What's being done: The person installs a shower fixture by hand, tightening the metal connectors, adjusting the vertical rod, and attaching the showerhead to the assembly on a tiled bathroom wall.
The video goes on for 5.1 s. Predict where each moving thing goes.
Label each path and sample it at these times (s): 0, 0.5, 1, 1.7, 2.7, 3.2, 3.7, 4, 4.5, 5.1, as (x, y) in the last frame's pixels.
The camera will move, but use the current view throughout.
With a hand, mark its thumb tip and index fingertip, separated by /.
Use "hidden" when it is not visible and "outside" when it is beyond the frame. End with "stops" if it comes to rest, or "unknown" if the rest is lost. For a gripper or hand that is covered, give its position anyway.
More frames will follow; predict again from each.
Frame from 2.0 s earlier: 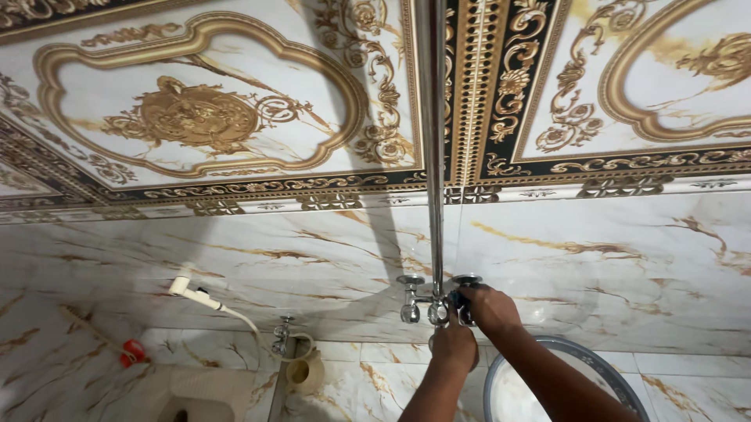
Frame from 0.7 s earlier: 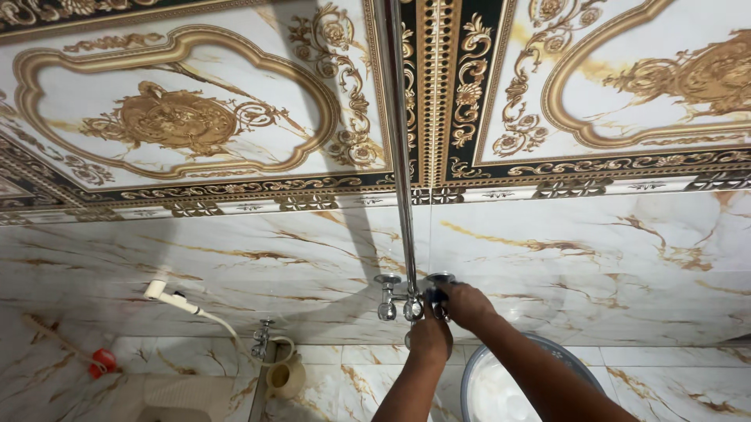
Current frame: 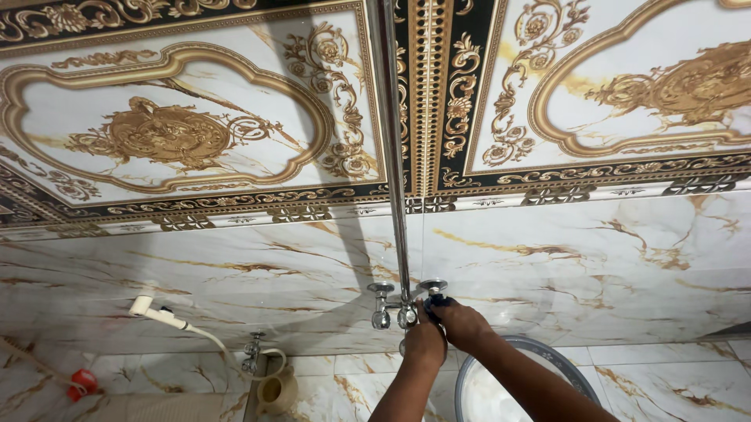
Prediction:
small dark blue cleaning cloth: (438, 302) (443, 298) (446, 322) (407, 320) (406, 180) (423, 132) (418, 102) (421, 34) outside hidden
left hand: (436, 330)/(412, 298) (438, 336)/(421, 301) (438, 341)/(432, 310) (409, 321)/(396, 307) (430, 187)/(382, 151) (442, 141)/(387, 99) (452, 102)/(406, 83) (467, 28)/(422, 46) outside unknown
right hand: (442, 322)/(434, 310) (443, 329)/(432, 295) (446, 325)/(448, 332) (423, 312)/(415, 309) (438, 212)/(404, 199) (403, 164)/(380, 170) (419, 165)/(386, 186) (423, 91)/(385, 147) outside outside/(352, 6)

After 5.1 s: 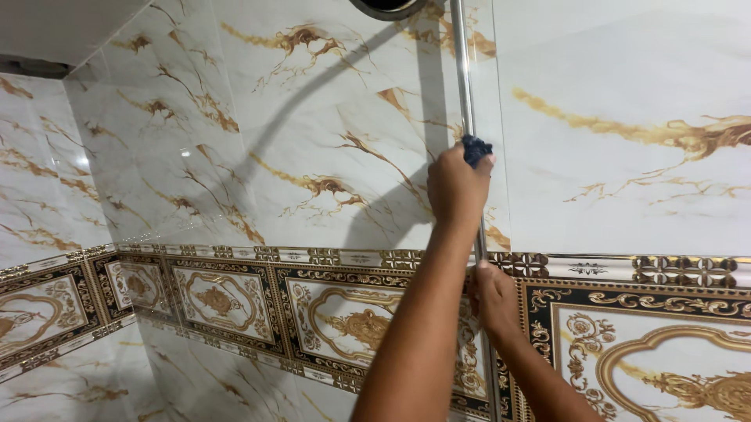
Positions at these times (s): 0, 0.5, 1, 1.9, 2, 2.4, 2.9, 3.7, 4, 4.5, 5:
small dark blue cleaning cloth: (475, 149) (475, 252) (484, 181) (478, 106) (476, 102) (477, 157) (460, 110) (481, 64) (480, 115) (467, 112) (455, 47)
left hand: (494, 159)/(480, 161) (493, 259)/(474, 262) (502, 188)/(490, 191) (493, 112)/(474, 118) (490, 114)/(471, 120) (490, 165)/(463, 160) (478, 137)/(475, 106) (490, 76)/(454, 49) (481, 129)/(455, 104) (476, 110)/(436, 100) (468, 50)/(446, 65)
right hand: (479, 269)/(471, 288) (453, 283)/(460, 289) (461, 283)/(472, 290) (454, 170)/(459, 171) (452, 167)/(460, 167) (456, 196)/(459, 185) (455, 245)/(466, 220) (453, 263)/(477, 221) (446, 261)/(472, 225) (454, 183)/(461, 176) (451, 153)/(469, 145)

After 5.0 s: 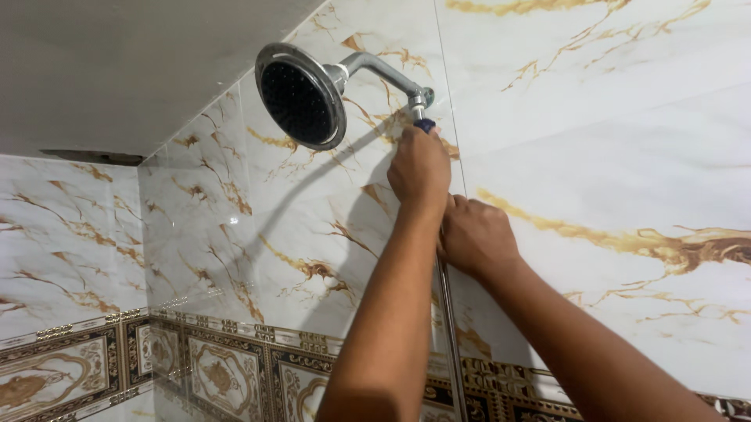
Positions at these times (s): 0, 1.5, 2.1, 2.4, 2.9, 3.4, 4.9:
small dark blue cleaning cloth: (425, 125) (492, 385) outside (489, 343) (495, 367) (482, 293) outside
left hand: (436, 128)/(420, 141) (506, 397)/(482, 388) outside (454, 378)/(483, 364) outside outside outside
right hand: (431, 224)/(451, 214) outside/(472, 405) outside (490, 347)/(498, 307) (479, 374)/(491, 357) (459, 298)/(481, 292) outside

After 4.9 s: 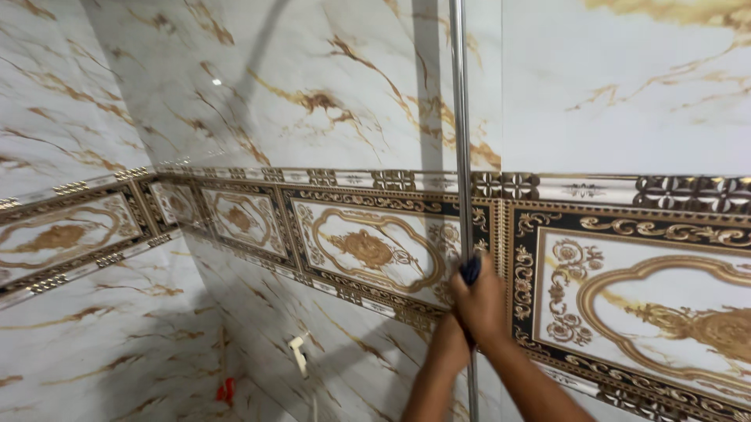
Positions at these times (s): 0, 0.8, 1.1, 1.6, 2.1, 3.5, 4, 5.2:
small dark blue cleaning cloth: (471, 271) (492, 401) (498, 413) (461, 419) outside (484, 416) outside outside
left hand: (477, 317)/(478, 313) outside outside (465, 413)/(460, 399) outside (478, 415)/(472, 404) (481, 415)/(477, 414) outside
right hand: (455, 275)/(467, 273) (475, 394)/(486, 386) (480, 409)/(492, 408) outside/(506, 421) outside (498, 411)/(494, 407) (496, 421)/(494, 414) outside

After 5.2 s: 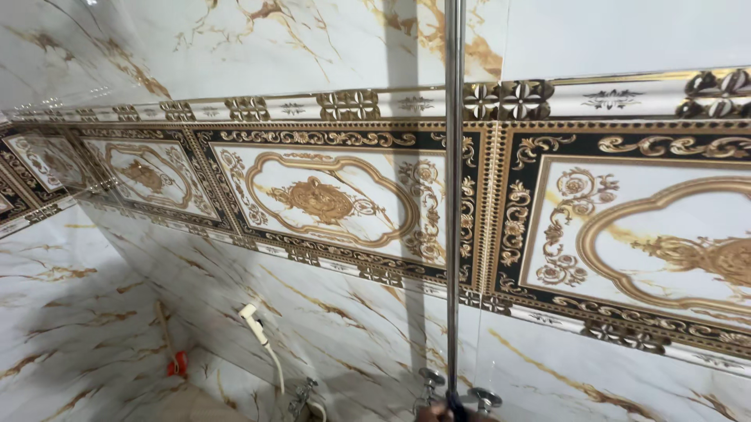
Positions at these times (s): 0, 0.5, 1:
small dark blue cleaning cloth: (455, 406) (459, 419) (447, 368)
left hand: (456, 395)/(448, 389) (466, 402)/(458, 397) (453, 372)/(439, 357)
right hand: (464, 397)/(465, 386) (465, 397)/(466, 383) (466, 376)/(459, 359)

